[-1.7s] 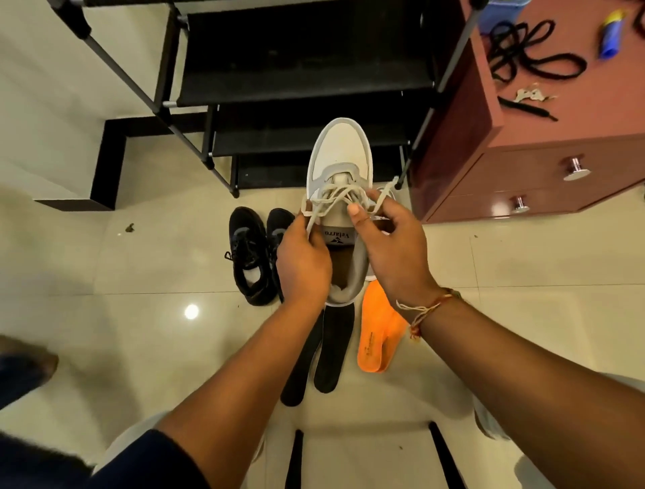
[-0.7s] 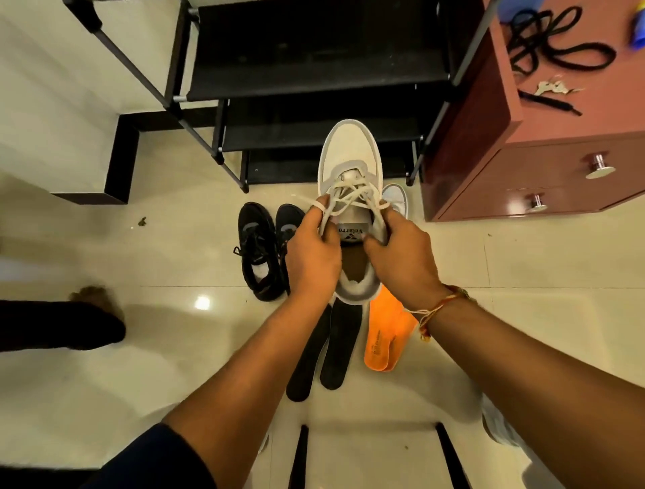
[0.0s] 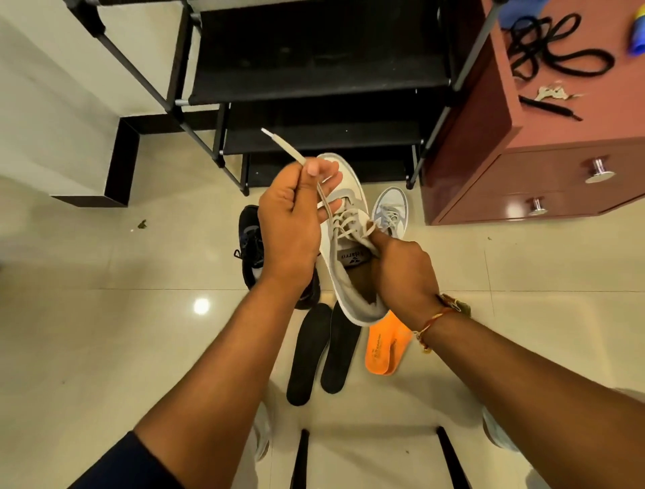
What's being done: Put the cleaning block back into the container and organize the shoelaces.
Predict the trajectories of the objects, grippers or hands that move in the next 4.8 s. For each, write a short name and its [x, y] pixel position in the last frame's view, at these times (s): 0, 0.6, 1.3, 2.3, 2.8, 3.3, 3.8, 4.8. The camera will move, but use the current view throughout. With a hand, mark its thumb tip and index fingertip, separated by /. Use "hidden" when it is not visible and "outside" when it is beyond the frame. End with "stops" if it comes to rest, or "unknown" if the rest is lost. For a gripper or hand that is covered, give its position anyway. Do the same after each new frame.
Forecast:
white and grey sneaker: [350, 237] [350, 229] [354, 239] [348, 224] [344, 240] [355, 262] [345, 260] [332, 243]
left hand: [308, 170]/[326, 170] [356, 254]/[331, 206] [349, 238]/[348, 210] [352, 221]/[349, 207] [332, 233]/[332, 228] [351, 230]/[355, 225] [350, 234]/[343, 221] [319, 256]/[320, 250]
right hand: [373, 244]/[362, 221] [374, 240]/[373, 217] [369, 242]/[377, 210] [371, 218]/[367, 218] [373, 212]/[366, 225] [354, 243]/[353, 242] [359, 231]/[361, 247] [337, 231]/[327, 239]

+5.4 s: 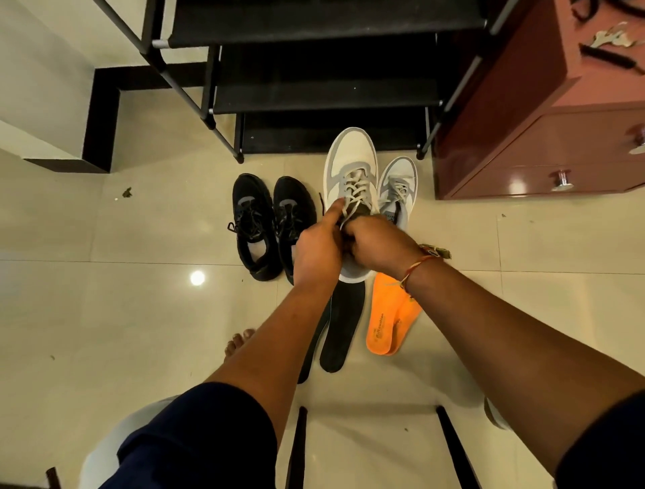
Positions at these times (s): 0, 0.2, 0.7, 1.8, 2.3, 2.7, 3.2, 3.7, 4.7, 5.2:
white and grey sneaker: [353, 202] [343, 207] [349, 198] [345, 210] stops
left hand: [340, 220]/[342, 193] [329, 222]/[329, 195] [341, 246]/[345, 229] [357, 237]/[351, 226] [375, 243]/[364, 233] [383, 241]/[373, 227] [389, 233]/[390, 219] [389, 232]/[394, 223] [388, 232]/[392, 222] [382, 228]/[389, 228]
right hand: [347, 244]/[345, 243] [354, 228]/[380, 195] [374, 226]/[376, 219] [375, 216]/[374, 205] [383, 219]/[377, 215] [393, 203]/[390, 198] [404, 216]/[404, 214] [404, 208]/[406, 214] [391, 215]/[399, 230] [389, 225]/[386, 221]

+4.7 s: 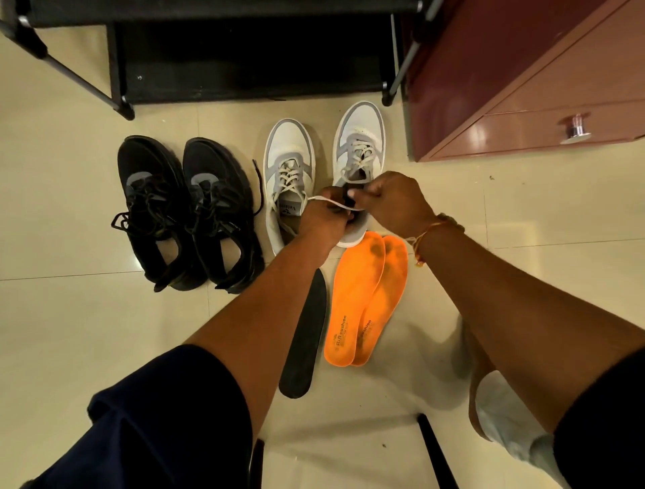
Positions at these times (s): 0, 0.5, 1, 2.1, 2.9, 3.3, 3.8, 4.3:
white and grey sneaker: [358, 169] [358, 171] [358, 170] [351, 201] stops
black sneaker: [222, 214] [222, 214] [222, 214] [217, 219] [158, 280] [248, 173] [225, 171] [257, 174]
left hand: [350, 214]/[354, 200] [341, 210]/[352, 208] [339, 212]/[344, 202] [199, 244]/[191, 238] [58, 471]/outside [131, 281]/outside [148, 250]/[89, 130] [198, 254]/[168, 149]
right hand: [353, 191]/[365, 211] [351, 204]/[346, 198] [343, 218]/[345, 201] [240, 248]/[249, 245] unknown

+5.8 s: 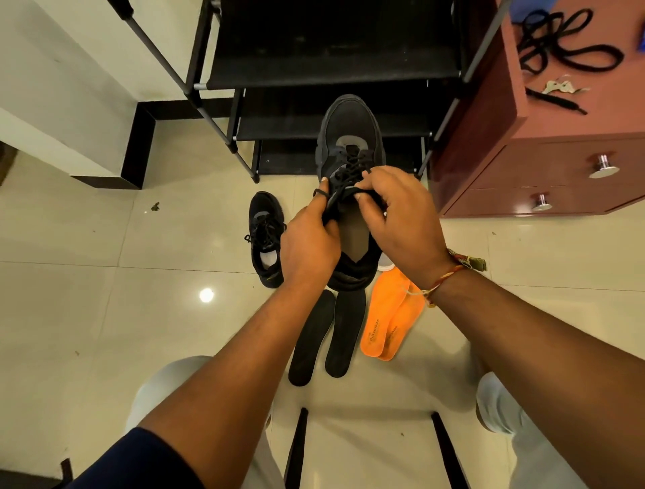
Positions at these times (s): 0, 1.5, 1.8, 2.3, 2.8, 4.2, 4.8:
black sneaker: [352, 192] [347, 239] [354, 252] [348, 245] [337, 216] [353, 225] [331, 211]
left hand: [325, 214]/[317, 171] [338, 226]/[359, 197] [351, 246]/[376, 218] [324, 229]/[336, 188] [322, 208]/[329, 179] [333, 212]/[341, 184] [311, 200]/[311, 172]
right hand: [361, 194]/[360, 187] [378, 188]/[368, 191] [361, 213]/[367, 214] [386, 170]/[374, 164] [354, 245]/[332, 242] [359, 209]/[351, 191] [348, 226]/[336, 227]

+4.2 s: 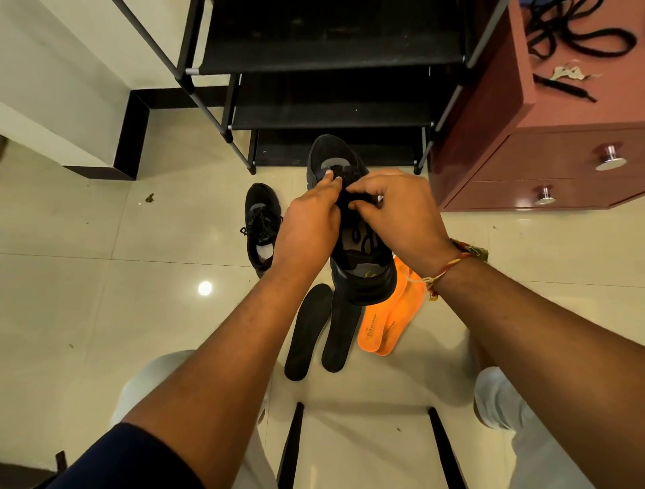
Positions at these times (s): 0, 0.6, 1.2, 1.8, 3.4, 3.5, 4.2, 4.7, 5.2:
black sneaker: [350, 217] [327, 202] [332, 203] [338, 200] [309, 266] stops
black sneaker: [262, 228] [262, 228] [262, 228] [262, 228] [248, 216] [248, 216] [231, 214] [295, 169] [324, 171]
left hand: [329, 203]/[337, 174] [306, 190]/[306, 161] [309, 192]/[310, 164] [326, 200]/[328, 164] [249, 218]/[240, 208] [251, 221]/[242, 210] [240, 210]/[217, 205] [285, 189]/[283, 175] [298, 194]/[292, 158]
right hand: [356, 200]/[348, 180] [344, 218]/[332, 219] [355, 208]/[364, 194] [364, 227]/[367, 220] [272, 242]/[282, 242] [270, 248]/[279, 251] [264, 234]/[273, 242] [333, 231]/[340, 241] [357, 157]/[351, 159]

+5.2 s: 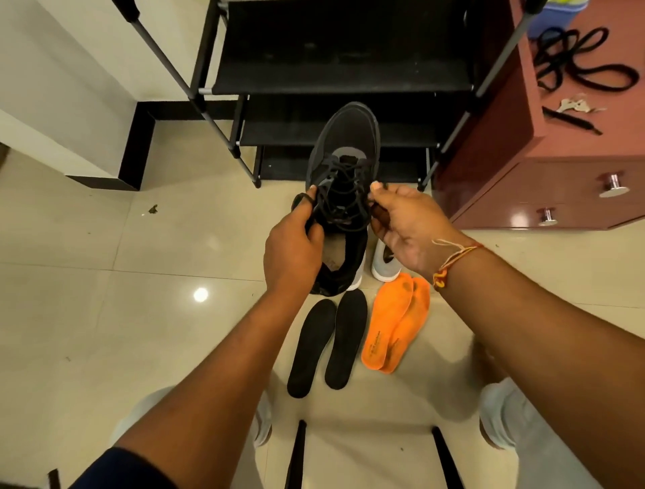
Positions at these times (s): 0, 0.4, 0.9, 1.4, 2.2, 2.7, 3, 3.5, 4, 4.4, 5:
black sneaker: [341, 199] [331, 200] [343, 193] [340, 207] [345, 211] [340, 203] [351, 203] [349, 198] [341, 213] [339, 214] [332, 206]
left hand: [312, 218]/[307, 183] [302, 218]/[299, 186] [328, 203]/[311, 197] [340, 231]/[334, 212] [328, 211]/[328, 204] [328, 198]/[326, 181] [342, 200]/[343, 186] [320, 194]/[327, 209] [307, 162]/[316, 159] [339, 202]/[315, 181] [313, 211]/[305, 175]
right hand: [373, 185]/[367, 186] [422, 132]/[405, 133] [359, 219]/[363, 211] [356, 215]/[363, 210] [366, 214]/[365, 213] [341, 214]/[356, 178] [367, 191]/[368, 166] [367, 193]/[370, 166] [367, 209]/[364, 185] [360, 200]/[359, 176] [353, 192]/[342, 174]

